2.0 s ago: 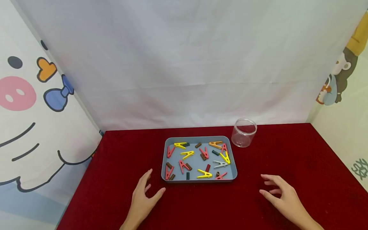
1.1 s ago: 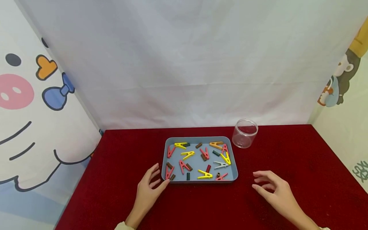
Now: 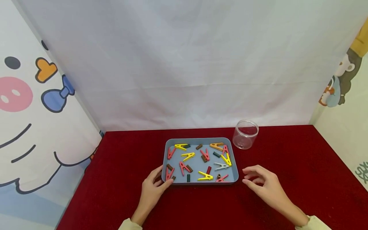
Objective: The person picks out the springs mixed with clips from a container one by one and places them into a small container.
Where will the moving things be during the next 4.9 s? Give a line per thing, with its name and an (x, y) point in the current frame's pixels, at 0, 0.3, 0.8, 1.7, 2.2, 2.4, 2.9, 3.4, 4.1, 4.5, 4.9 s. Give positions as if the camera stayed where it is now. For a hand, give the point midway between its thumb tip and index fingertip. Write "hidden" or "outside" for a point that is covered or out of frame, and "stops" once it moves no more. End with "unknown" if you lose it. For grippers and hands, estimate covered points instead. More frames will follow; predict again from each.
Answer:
small dark cylindrical piece: (219, 176) (219, 176) (219, 176) (219, 176) (219, 176) (219, 176) (218, 175) (218, 174) (219, 171) (220, 170) (222, 169)
right hand: (237, 173) (232, 172) (228, 170) (219, 170) (216, 172) (214, 171) (212, 172) (212, 171) (214, 169) stops

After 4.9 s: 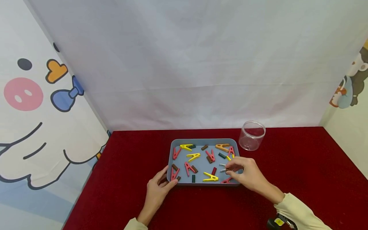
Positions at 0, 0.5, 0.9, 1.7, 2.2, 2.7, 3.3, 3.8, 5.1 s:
small dark cylindrical piece: (227, 170) (229, 168) (232, 165) (235, 162) (236, 157) (238, 155) (241, 153) (242, 150) (251, 140)
right hand: (221, 167) (222, 166) (225, 163) (228, 160) (229, 156) (232, 154) (234, 151) (235, 149) (243, 140)

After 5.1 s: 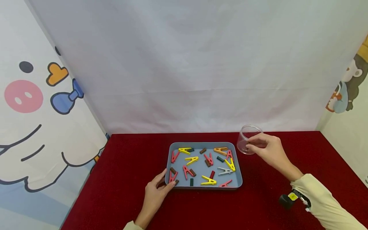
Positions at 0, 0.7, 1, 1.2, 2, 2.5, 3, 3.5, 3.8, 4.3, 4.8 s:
small dark cylindrical piece: (248, 143) (255, 134) (257, 132) (257, 131) (257, 131) (254, 131) (255, 129) hidden hidden hidden hidden
right hand: (241, 143) (247, 135) (249, 133) (250, 132) (248, 131) (246, 131) (247, 130) (247, 128) (243, 129) (237, 134) (232, 140)

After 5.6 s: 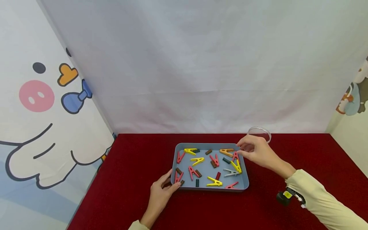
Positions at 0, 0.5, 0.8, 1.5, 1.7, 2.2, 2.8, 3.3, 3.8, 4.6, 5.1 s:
right hand: (232, 148) (229, 152) (226, 153) (221, 160) (220, 162) (219, 165) (217, 168) (215, 170) (212, 172) stops

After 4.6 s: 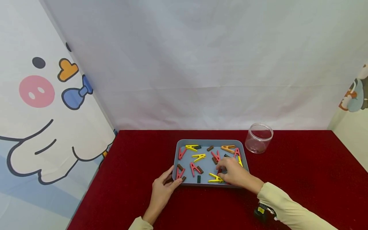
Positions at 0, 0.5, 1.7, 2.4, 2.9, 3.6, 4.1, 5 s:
dark red toy brick: (220, 171) (220, 171) (219, 167) (222, 164) (223, 161) (225, 158) (228, 155) (235, 150)
right hand: (213, 169) (213, 169) (214, 165) (218, 162) (219, 160) (221, 158) (224, 155) (231, 150)

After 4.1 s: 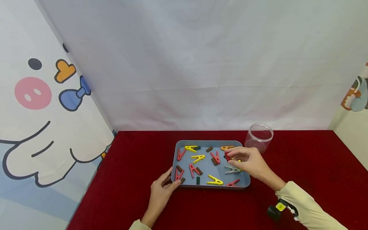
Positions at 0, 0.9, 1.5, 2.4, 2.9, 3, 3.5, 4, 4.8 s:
dark red toy brick: (227, 157) (235, 151) (239, 147) (246, 143) (249, 140) (250, 139) (253, 137) (257, 135) (260, 133)
right hand: (223, 156) (230, 151) (235, 147) (241, 143) (243, 141) (244, 140) (247, 137) (250, 135) (253, 133)

